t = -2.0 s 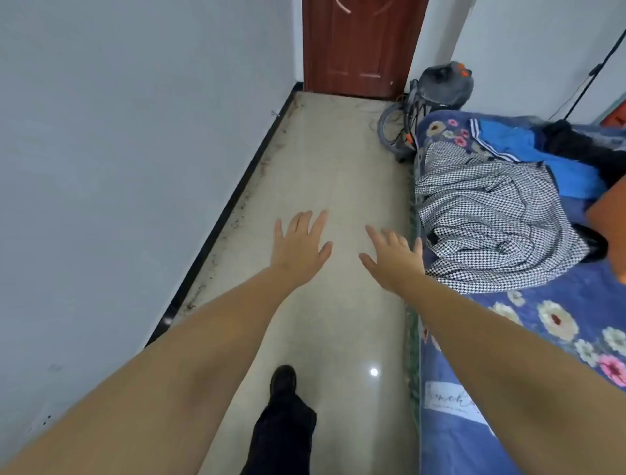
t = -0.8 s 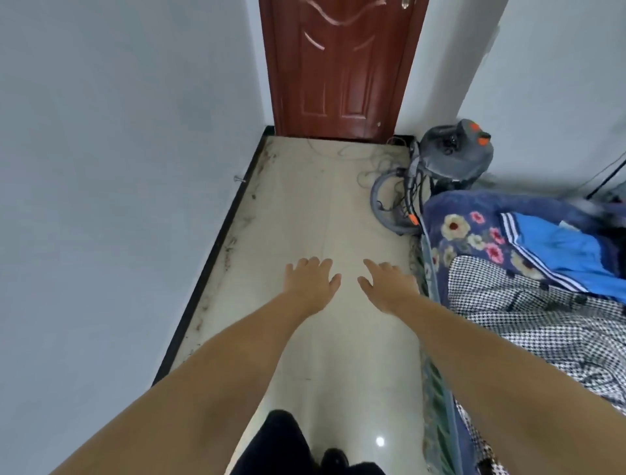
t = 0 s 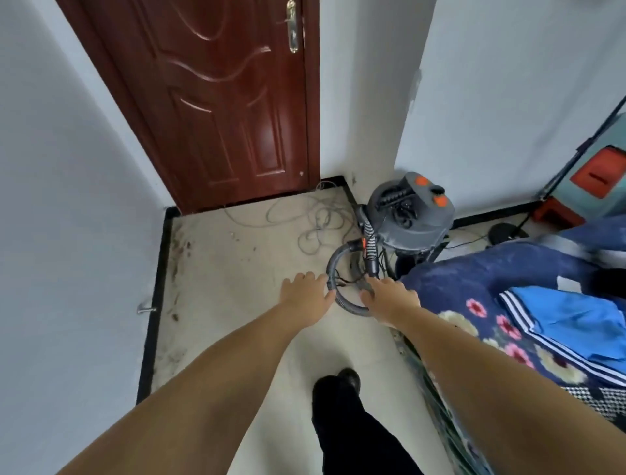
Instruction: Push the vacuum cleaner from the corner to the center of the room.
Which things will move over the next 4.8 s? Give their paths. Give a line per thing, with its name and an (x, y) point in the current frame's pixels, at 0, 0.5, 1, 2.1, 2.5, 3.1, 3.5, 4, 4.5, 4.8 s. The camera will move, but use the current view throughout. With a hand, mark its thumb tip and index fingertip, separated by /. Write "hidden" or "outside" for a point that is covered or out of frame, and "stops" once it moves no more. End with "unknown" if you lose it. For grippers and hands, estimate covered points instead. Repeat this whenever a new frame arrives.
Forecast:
gray canister vacuum cleaner: (410, 217) (410, 217) (410, 217) (400, 224) (382, 234) (355, 256) (340, 280) (333, 325) (344, 386) (344, 442)
black power cord with plug: (403, 211) (403, 211) (403, 211) (385, 215) (364, 224) (335, 247) (316, 275) (308, 329) (316, 404) outside
ribbed vacuum hose with black and orange handle: (364, 260) (364, 260) (364, 260) (356, 269) (340, 282) (319, 310) (311, 346) (315, 404) outside outside
left hand: (331, 289)/(321, 280) (349, 201)/(343, 202) (371, 171)/(370, 174) (381, 206)/(378, 192) (361, 218)/(355, 201) (331, 243)/(322, 225) (313, 274)/(298, 255) (304, 329)/(281, 310) (312, 411)/(282, 388) outside/(274, 461)
right hand: (363, 290)/(367, 282) (377, 210)/(380, 214) (394, 184)/(397, 193) (402, 208)/(400, 217) (380, 221)/(380, 227) (352, 240)/(353, 254) (337, 270)/(338, 277) (331, 316)/(335, 328) (342, 395)/(347, 408) (343, 467)/outside

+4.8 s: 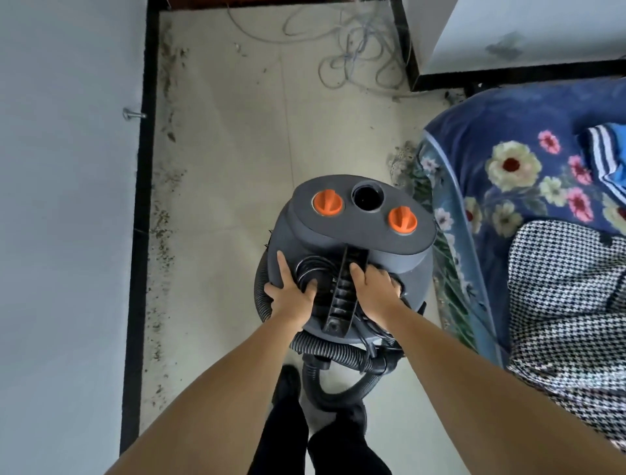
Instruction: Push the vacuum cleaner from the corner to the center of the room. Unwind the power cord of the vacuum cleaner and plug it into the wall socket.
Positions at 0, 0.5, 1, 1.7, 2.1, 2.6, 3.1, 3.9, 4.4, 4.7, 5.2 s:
gray canister vacuum cleaner: (350, 259) (354, 339) (375, 427) outside (371, 473) outside outside stops
black power cord with plug: (319, 272) (327, 400) outside outside outside outside hidden hidden hidden hidden hidden
ribbed vacuum hose with black and orange handle: (331, 351) (349, 471) outside outside outside outside outside stops
left hand: (313, 278)/(278, 252) (321, 398)/(278, 371) outside outside outside outside unknown
right hand: (355, 263)/(358, 280) (369, 390)/(373, 397) outside outside outside outside unknown

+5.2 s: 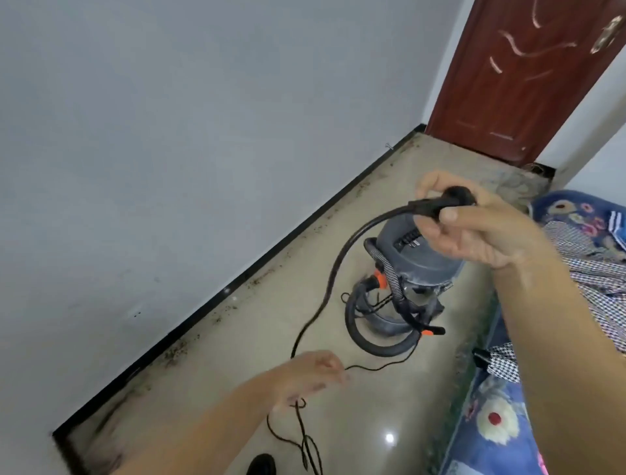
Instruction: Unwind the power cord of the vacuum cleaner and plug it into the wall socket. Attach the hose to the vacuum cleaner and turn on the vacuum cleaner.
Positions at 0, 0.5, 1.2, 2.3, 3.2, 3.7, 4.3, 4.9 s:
black power cord with plug: (328, 294) (286, 327) (197, 341) (170, 347) (162, 339) (168, 338) (283, 386) (283, 386)
left hand: (356, 385)/(344, 377) (312, 341)/(320, 332) (138, 337)/(148, 335) (133, 338)/(126, 324) (138, 325)/(120, 313) (121, 343)/(120, 318) (128, 316)/(127, 319) (213, 296)/(214, 294)
right hand: (453, 216)/(423, 197) (258, 261)/(241, 282) (172, 292)/(164, 303) (148, 324)/(144, 332) (139, 313)/(137, 321) (143, 314)/(148, 321) (158, 305)/(158, 300) (233, 294)/(239, 287)

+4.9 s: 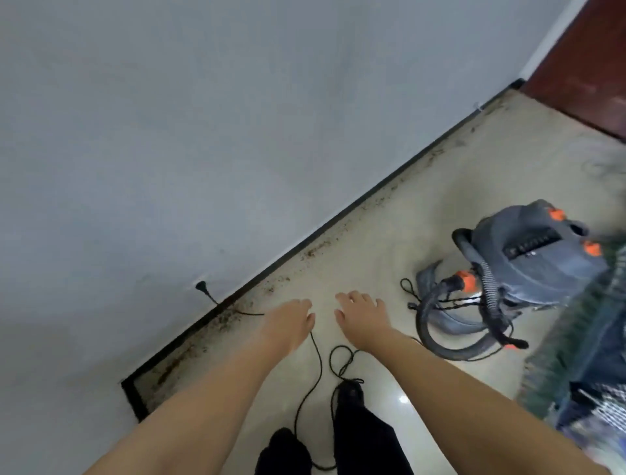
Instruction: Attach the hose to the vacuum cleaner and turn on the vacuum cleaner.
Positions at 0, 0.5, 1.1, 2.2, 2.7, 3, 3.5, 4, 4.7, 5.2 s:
black power cord with plug: (319, 367) (319, 367) (319, 367) (317, 360) (476, 370) (386, 395) stops
ribbed vacuum hose with black and orange handle: (488, 289) (488, 289) (488, 289) (485, 296) (484, 296) (498, 293) (488, 248) (606, 171) (597, 236) (542, 293)
left hand: (313, 308)/(309, 301) (464, 326)/(456, 321) (558, 338)/(545, 340) (502, 313)/(495, 313) (495, 312)/(486, 306) (510, 305)/(506, 305) (498, 254)/(494, 251) (611, 182)/(605, 177) (566, 235)/(541, 216) (478, 277)/(475, 273)
right hand: (337, 309)/(339, 296) (518, 367)/(511, 350) outside/(623, 370) (512, 339)/(523, 341) (561, 358)/(563, 362) (549, 299)/(539, 300) (537, 281)/(529, 250) outside outside outside/(615, 321)

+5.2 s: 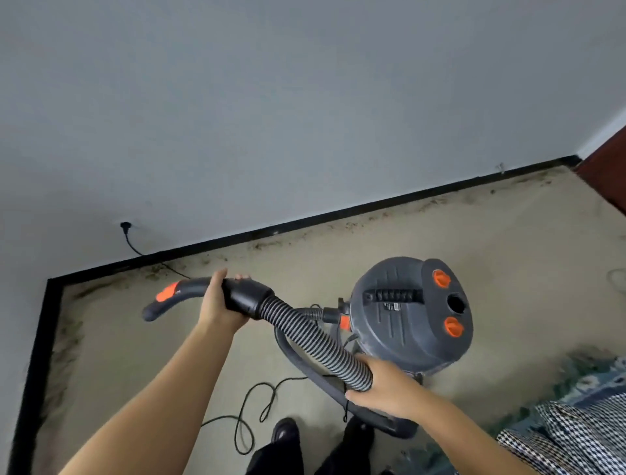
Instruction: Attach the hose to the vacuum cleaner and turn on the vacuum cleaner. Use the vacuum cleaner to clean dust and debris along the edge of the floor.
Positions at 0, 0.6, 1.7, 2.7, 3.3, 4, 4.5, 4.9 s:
ribbed vacuum hose with black and orange handle: (279, 313) (348, 320) (385, 334) (261, 349) outside outside (78, 448) (154, 448)
left hand: (217, 270)/(234, 271) (307, 265)/(311, 268) (347, 287)/(345, 292) (174, 329)/(204, 317) (96, 453)/(78, 461) (13, 429)/(3, 444) (107, 430)/(99, 436) (176, 433)/(173, 436)
right hand: (346, 394)/(344, 377) (456, 357)/(447, 351) (453, 322)/(455, 328) (218, 369)/(218, 339) outside outside outside outside

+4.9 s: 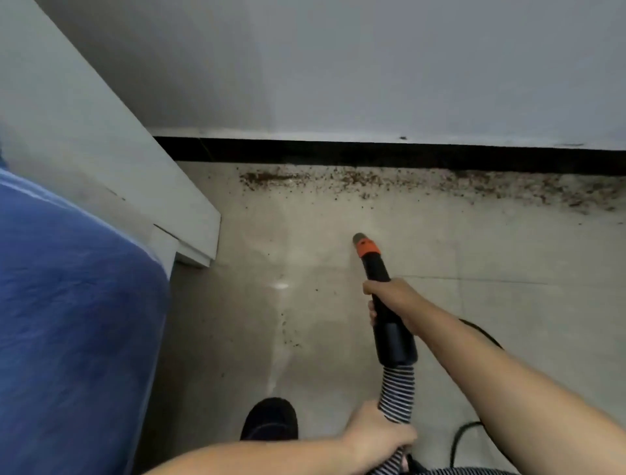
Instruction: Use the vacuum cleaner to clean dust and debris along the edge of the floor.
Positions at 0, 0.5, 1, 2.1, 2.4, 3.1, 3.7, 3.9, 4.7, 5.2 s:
ribbed vacuum hose with black and orange handle: (397, 367) (364, 345) (351, 334) (321, 291) (287, 269) (272, 234) (321, 295) (337, 305) (359, 308) (326, 301)
left hand: (417, 432)/(411, 421) (395, 378)/(383, 380) (374, 370)/(367, 367) (343, 310)/(340, 313) (315, 276)/(313, 283) (299, 245)/(290, 247) (349, 305)/(347, 310) (363, 322)/(359, 325) (378, 334)/(373, 335) (349, 312)/(350, 318)
right hand: (362, 294)/(367, 293) (307, 291)/(313, 288) (312, 274)/(317, 273) (280, 241)/(286, 238) (237, 231)/(242, 228) (219, 207)/(224, 204) (275, 245)/(279, 242) (296, 248)/(301, 246) (339, 242)/(345, 243) (289, 243)/(296, 240)

